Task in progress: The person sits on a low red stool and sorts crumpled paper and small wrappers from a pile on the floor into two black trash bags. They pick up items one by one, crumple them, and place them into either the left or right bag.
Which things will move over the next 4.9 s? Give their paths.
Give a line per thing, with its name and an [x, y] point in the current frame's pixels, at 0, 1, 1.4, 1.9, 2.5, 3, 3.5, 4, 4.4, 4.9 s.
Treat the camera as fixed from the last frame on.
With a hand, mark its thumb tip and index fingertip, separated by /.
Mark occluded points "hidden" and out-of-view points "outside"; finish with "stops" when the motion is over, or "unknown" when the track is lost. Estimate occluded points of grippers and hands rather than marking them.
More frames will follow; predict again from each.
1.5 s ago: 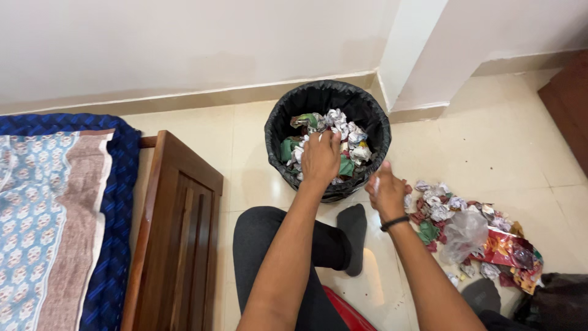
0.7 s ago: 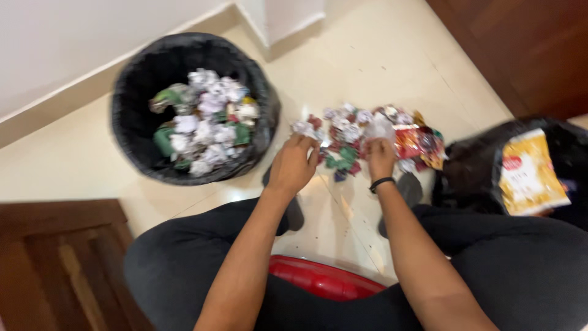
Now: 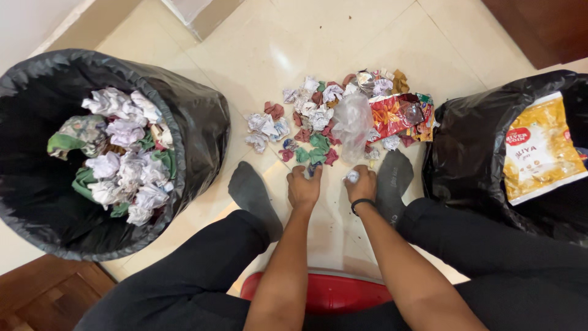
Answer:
blue paper scrap: [311, 169] [293, 181] [295, 167] hidden hidden hidden [124, 209] stops
small white paper scraps: [353, 176] [320, 164] [317, 171] [282, 178] [78, 240] hidden hidden hidden hidden hidden
small green and red paper scraps: [296, 153] [296, 153] [296, 153] [296, 153] [296, 153] [296, 153] [294, 149] [295, 154] [303, 167] [297, 170]
dark red paper scrap: [332, 157] [332, 157] [332, 157] hidden hidden hidden [331, 156] [323, 166] [331, 162] [337, 149]
left hand: [320, 170]/[303, 169] [297, 173]/[298, 184] [303, 161]/[302, 171] [227, 153]/[252, 173] [5, 195]/[36, 179] [256, 162]/[255, 160] [300, 172]/[293, 159] [302, 163]/[297, 150] [298, 169]/[298, 160] [296, 171]/[294, 166]
right hand: [345, 180]/[356, 169] [319, 171]/[324, 159] [313, 173]/[311, 168] [289, 134]/[291, 166] [124, 147]/[120, 149] [329, 149]/[321, 158] [329, 170]/[332, 159] [320, 173]/[328, 168] [325, 161]/[330, 163] [328, 147]/[334, 146]

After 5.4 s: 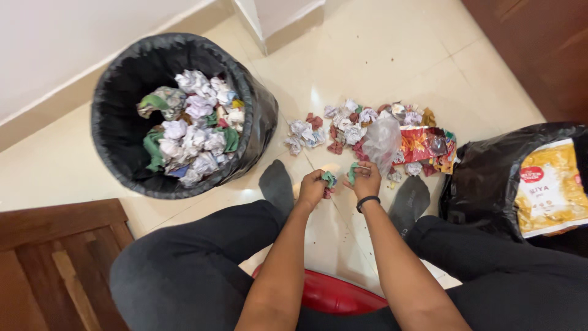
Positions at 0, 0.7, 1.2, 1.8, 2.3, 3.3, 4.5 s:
small green and red paper scraps: [328, 180] [330, 177] [310, 174] hidden hidden hidden hidden
crumpled green paper: [354, 172] [353, 170] [336, 180] hidden hidden [193, 127] [193, 127]
crumpled white paper: [294, 144] [294, 144] [294, 144] [294, 144] [294, 144] [295, 146] [309, 175]
crumpled bluish-white paper: [314, 137] [314, 137] hidden hidden hidden [316, 140] [333, 186]
left hand: [327, 181]/[332, 179] [331, 178]/[328, 164] [323, 162]/[319, 163] [147, 118]/[170, 129] [150, 115]/[157, 118] [302, 154]/[288, 144] [326, 174]/[318, 168]
right hand: [356, 174]/[358, 164] [338, 165]/[338, 170] [334, 165]/[331, 167] [250, 127]/[258, 158] [204, 91]/[192, 101] [321, 153]/[324, 137] [338, 175]/[343, 176]

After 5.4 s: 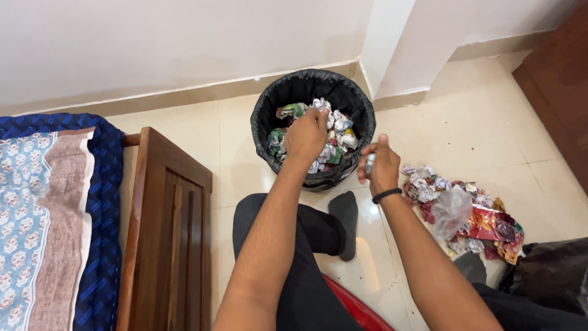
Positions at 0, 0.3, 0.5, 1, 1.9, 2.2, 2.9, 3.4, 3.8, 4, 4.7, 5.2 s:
small crumpled white paper: [383, 169] [383, 169] [383, 169] [383, 169] [380, 177] [379, 208] [388, 173] [389, 179] [379, 203] [379, 208] [363, 183] hidden
crumpled reddish-brown paper: [390, 170] [390, 170] [390, 170] [390, 170] [390, 170] [392, 171] [411, 207] hidden hidden hidden hidden hidden
crumpled white paper ball: hidden hidden hidden hidden [426, 188] [426, 188] [426, 188] [422, 189] [414, 206] [417, 219] [421, 230] [424, 239]
left hand: [325, 110]/[319, 120] [319, 109]/[321, 112] [329, 118]/[318, 124] [379, 139]/[376, 141] [381, 196]/[384, 180] [386, 211]/[384, 206] [390, 174]/[392, 164] [392, 184]/[388, 175] [385, 203]/[383, 202] [382, 194]/[381, 206] [359, 158]/[362, 176] [305, 117]/[297, 114]
right hand: [386, 137]/[368, 156] [372, 126]/[359, 155] [357, 121]/[339, 141] [436, 153]/[413, 156] [396, 210]/[395, 213] [392, 179]/[389, 169] [412, 199]/[407, 200] [414, 192]/[425, 192] [411, 211]/[421, 213] [422, 218]/[425, 224] [409, 187]/[409, 184] [389, 154]/[370, 165]

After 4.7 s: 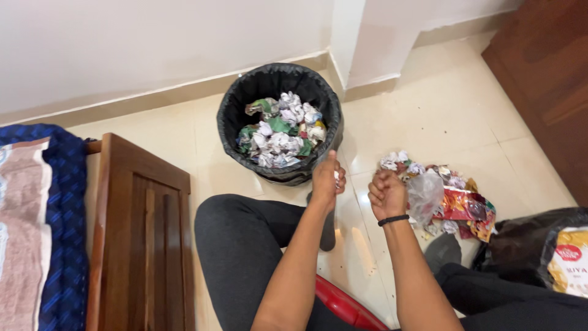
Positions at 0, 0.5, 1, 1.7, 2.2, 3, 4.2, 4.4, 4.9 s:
clear plastic bag: [424, 195] [424, 195] [424, 195] [424, 195] [403, 214] [436, 227] [581, 275] [577, 283] [577, 283]
crumpled dusty red paper: [381, 191] [381, 191] [381, 191] [381, 191] [375, 202] [412, 235] hidden hidden hidden
left hand: [331, 152]/[336, 169] [274, 113]/[268, 112] [278, 117]/[292, 126] [370, 220]/[368, 222] [380, 204]/[377, 197] [427, 225]/[422, 226] [456, 197]/[452, 211] [446, 196]/[447, 207] [359, 158]/[364, 167]
right hand: [383, 177]/[382, 174] [360, 146]/[343, 158] [381, 133]/[358, 134] [422, 211]/[443, 211] [415, 214]/[412, 216] [464, 217]/[453, 214] [566, 263]/outside [522, 221]/[529, 219] [388, 176]/[385, 177]

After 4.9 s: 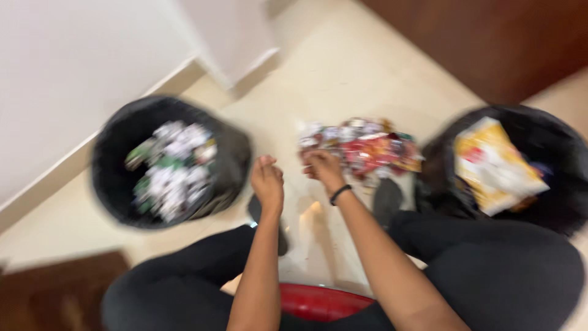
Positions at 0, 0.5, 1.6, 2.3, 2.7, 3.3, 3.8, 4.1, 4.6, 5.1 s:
crumpled grey newspaper scrap: [320, 160] [320, 160] [320, 160] [323, 154] [327, 158] [314, 153] [318, 174] [327, 178] hidden hidden
crumpled white printed paper: [386, 165] [386, 165] [386, 165] [373, 158] [376, 156] [377, 157] [377, 167] [357, 166] [323, 175] [221, 200]
left hand: [263, 157]/[275, 162] [164, 145]/[180, 141] [367, 174]/[368, 159] [330, 154]/[330, 153] [331, 158]/[330, 157] [315, 156]/[305, 156] [321, 172]/[316, 173] [324, 175]/[330, 167] [278, 165]/[287, 177] [158, 159]/[140, 150]
right hand: [309, 156]/[307, 158] [321, 160]/[321, 161] [389, 168]/[393, 177] [369, 186]/[381, 171] [370, 182]/[381, 173] [375, 181]/[388, 171] [372, 184]/[385, 178] [357, 176]/[363, 168] [338, 161]/[332, 162] [250, 155]/[246, 173]

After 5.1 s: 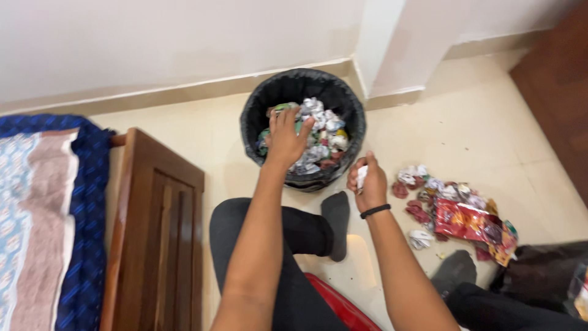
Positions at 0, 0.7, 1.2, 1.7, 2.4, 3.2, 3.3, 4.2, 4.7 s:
red snack wrapper: [467, 221] [467, 221] [467, 221] [456, 225] [434, 210] [428, 222] [418, 217] [439, 229] [429, 230]
crumpled white paper ball: [421, 239] [421, 239] [421, 239] [421, 239] [421, 239] [421, 239] [421, 239] [421, 239] [411, 231]
crumpled pink paper: [411, 200] [411, 200] [411, 200] [411, 200] [411, 200] [411, 200] [411, 200] [401, 205] [396, 219]
left hand: [310, 120]/[298, 106] [301, 117]/[289, 116] [427, 198]/[422, 198] [411, 229]/[406, 231] [432, 223]/[425, 212] [425, 226]/[423, 221] [414, 219]/[413, 219] [406, 214]/[409, 207] [394, 209]/[402, 206]
right hand: [371, 154]/[360, 167] [394, 153]/[357, 158] [456, 227]/[441, 233] [453, 229]/[454, 240] [441, 216]/[431, 215] [441, 219]/[434, 218] [425, 213]/[420, 211] [448, 217]/[434, 227] [418, 221]/[419, 225]

